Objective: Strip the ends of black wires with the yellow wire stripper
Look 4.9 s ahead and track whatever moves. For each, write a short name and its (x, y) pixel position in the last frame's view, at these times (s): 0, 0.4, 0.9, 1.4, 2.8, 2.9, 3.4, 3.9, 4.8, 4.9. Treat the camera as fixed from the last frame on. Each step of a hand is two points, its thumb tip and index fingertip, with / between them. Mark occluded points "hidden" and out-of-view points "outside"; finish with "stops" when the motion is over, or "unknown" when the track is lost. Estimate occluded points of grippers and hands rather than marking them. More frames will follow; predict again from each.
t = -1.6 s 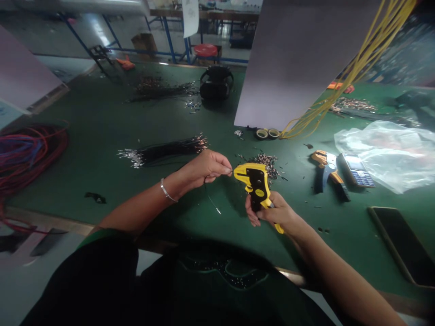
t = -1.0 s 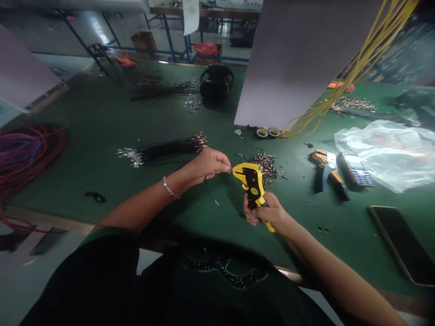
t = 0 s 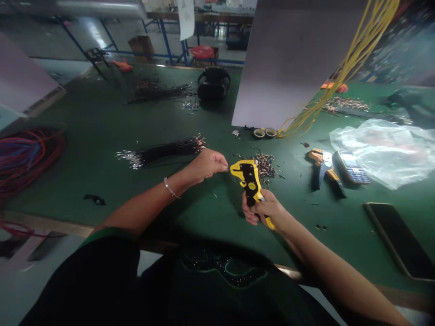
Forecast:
yellow and black wire stripper: (251, 186) (251, 184) (256, 184) (259, 183) (272, 175) (273, 175) (263, 184) (255, 188) (227, 208) (227, 208)
single black wire: (204, 179) (205, 180) (208, 180) (208, 180) (218, 162) (219, 159) (215, 147) (206, 141) (214, 145) (216, 146)
left hand: (227, 169)/(227, 171) (228, 168)/(227, 170) (228, 167)/(227, 169) (227, 165)/(227, 168) (228, 168)/(237, 157) (231, 159)/(234, 156) (222, 137)/(231, 135) (212, 133)/(219, 136) (219, 140)/(227, 142) (221, 142)/(229, 144)
right hand: (252, 212)/(249, 204) (254, 211)/(250, 201) (258, 209)/(252, 199) (261, 208)/(252, 197) (277, 204)/(265, 195) (276, 205)/(265, 196) (264, 216)/(254, 203) (253, 215)/(244, 200) (234, 216)/(234, 204) (234, 216)/(234, 202)

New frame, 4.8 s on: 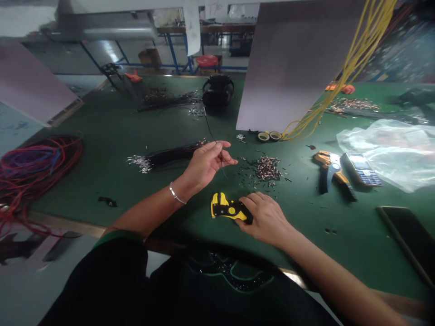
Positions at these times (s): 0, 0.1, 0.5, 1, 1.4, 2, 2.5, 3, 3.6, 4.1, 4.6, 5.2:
single black wire: (218, 149) (220, 150) (232, 161) (238, 165) (240, 166) (247, 184) (249, 188) (252, 192) (236, 166) (242, 174) (243, 176) (254, 209)
left hand: (223, 144)/(230, 146) (225, 146)/(232, 148) (238, 158)/(246, 161) (244, 164)/(252, 167) (245, 166)/(254, 168) (254, 184)/(259, 191) (256, 188)/(260, 196) (261, 200)/(262, 210) (238, 163)/(242, 168) (246, 173)/(249, 178) (249, 177)/(252, 182) (260, 199)/(263, 210)
right hand: (240, 218)/(239, 206) (239, 218)/(239, 205) (244, 209)/(238, 201) (247, 205)/(244, 205) (249, 206)/(248, 208) (260, 202)/(259, 209) (260, 203)/(261, 214) (278, 194)/(281, 205) (257, 195)/(253, 192) (253, 199)/(248, 195) (255, 203)/(250, 206) (290, 184)/(286, 188)

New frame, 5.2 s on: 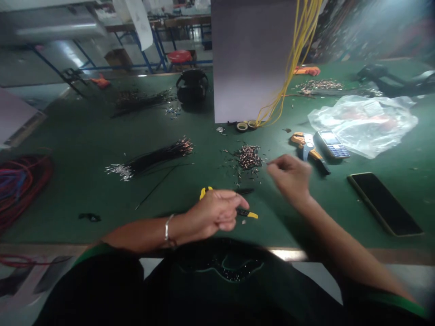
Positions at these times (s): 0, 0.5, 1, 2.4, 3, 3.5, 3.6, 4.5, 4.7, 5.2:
yellow and black wire stripper: (241, 210) (241, 210) (241, 210) (222, 202) (247, 172) (261, 160) (259, 162) (250, 169) stops
single black wire: (235, 198) (215, 161) (222, 166) (197, 147) (190, 139) (201, 147) (201, 148) (212, 158) (210, 158) (208, 163)
left hand: (240, 188)/(243, 197) (219, 162)/(222, 164) (227, 166)/(231, 170) (201, 143)/(206, 147) (193, 136)/(198, 140) (205, 145)/(209, 149) (205, 145)/(209, 148) (218, 156)/(222, 161) (216, 155)/(221, 159) (217, 159)/(223, 163)
right hand: (268, 169)/(266, 173) (246, 175)/(243, 168) (237, 188)/(237, 189) (230, 210)/(226, 199) (250, 174)/(242, 173) (261, 182)/(251, 164) (258, 184)/(248, 165) (246, 191)/(237, 174) (247, 191)/(237, 175) (247, 192)/(237, 178)

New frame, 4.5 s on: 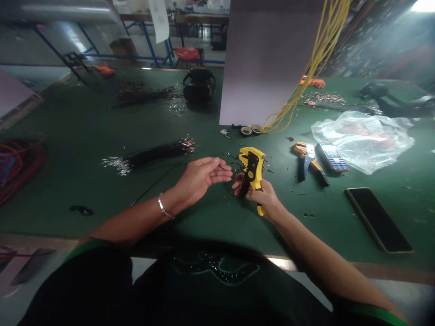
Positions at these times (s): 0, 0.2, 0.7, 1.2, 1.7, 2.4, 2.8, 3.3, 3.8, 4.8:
yellow and black wire stripper: (253, 175) (253, 175) (253, 176) (241, 180) (244, 178) (243, 178) (242, 179) (242, 178) (243, 175) (253, 181)
single black wire: (216, 161) (214, 161) (211, 166) (217, 162) (218, 161) (218, 162) (219, 162) (219, 161) (219, 161) (205, 149)
left hand: (222, 159)/(226, 165) (220, 158)/(225, 163) (222, 162)/(227, 167) (223, 162)/(227, 167) (225, 161)/(227, 167) (225, 161)/(227, 168) (224, 162)/(227, 168) (225, 162)/(228, 168) (224, 162)/(227, 167) (210, 147)/(213, 151)
right hand: (247, 196)/(239, 179) (248, 197)/(238, 180) (248, 198)/(238, 182) (244, 197)/(241, 176) (247, 195)/(245, 177) (247, 193)/(245, 181) (246, 194)/(244, 183) (246, 194)/(245, 186) (244, 189)/(247, 187) (252, 202)/(240, 189)

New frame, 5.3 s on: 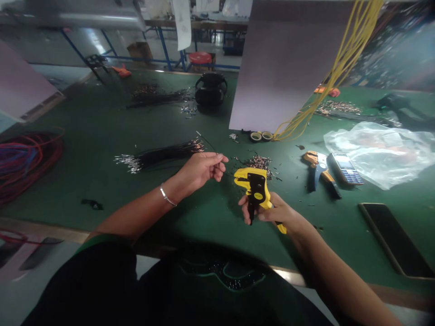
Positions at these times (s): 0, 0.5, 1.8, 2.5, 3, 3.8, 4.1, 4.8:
yellow and black wire stripper: (258, 194) (258, 196) (253, 202) (236, 210) (230, 222) (246, 201) (241, 203) (242, 196)
single black wire: (219, 156) (219, 157) (220, 157) (220, 157) (228, 165) (225, 162) (220, 160) (218, 158)
left hand: (225, 157)/(227, 162) (225, 159)/(228, 164) (224, 158)/(229, 159) (225, 163)/(231, 161) (232, 173)/(234, 178) (225, 166)/(228, 171) (226, 166)/(228, 170) (224, 163)/(225, 167)
right hand: (259, 220)/(242, 204) (258, 222)/(241, 207) (249, 225)/(245, 218) (243, 229)/(242, 225) (241, 230)/(241, 230) (250, 230)/(242, 221) (250, 233)/(241, 223) (248, 223)/(240, 213)

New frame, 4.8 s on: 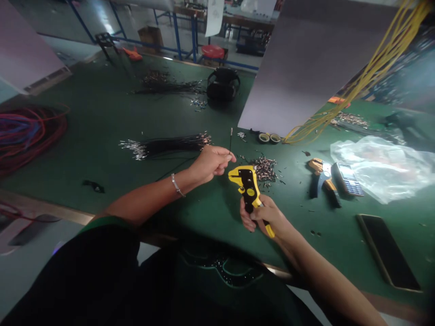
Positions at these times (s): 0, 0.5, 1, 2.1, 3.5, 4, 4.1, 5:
yellow and black wire stripper: (250, 193) (253, 193) (253, 191) (253, 198) (272, 212) (275, 222) (285, 227) hidden
single black wire: (230, 153) (231, 154) (229, 154) (227, 152) (233, 170) (238, 198) (244, 199) (219, 172)
left hand: (234, 158)/(236, 163) (235, 158)/(236, 162) (234, 158)/(235, 162) (231, 162)/(234, 161) (235, 180)/(242, 182) (241, 201)/(248, 207) (245, 202)/(255, 208) (231, 179)/(235, 182)
right hand: (253, 220)/(246, 210) (254, 221)/(248, 210) (257, 221)/(249, 209) (257, 226)/(248, 213) (277, 247)/(270, 236) (281, 261)/(271, 250) (287, 267)/(277, 254) unknown

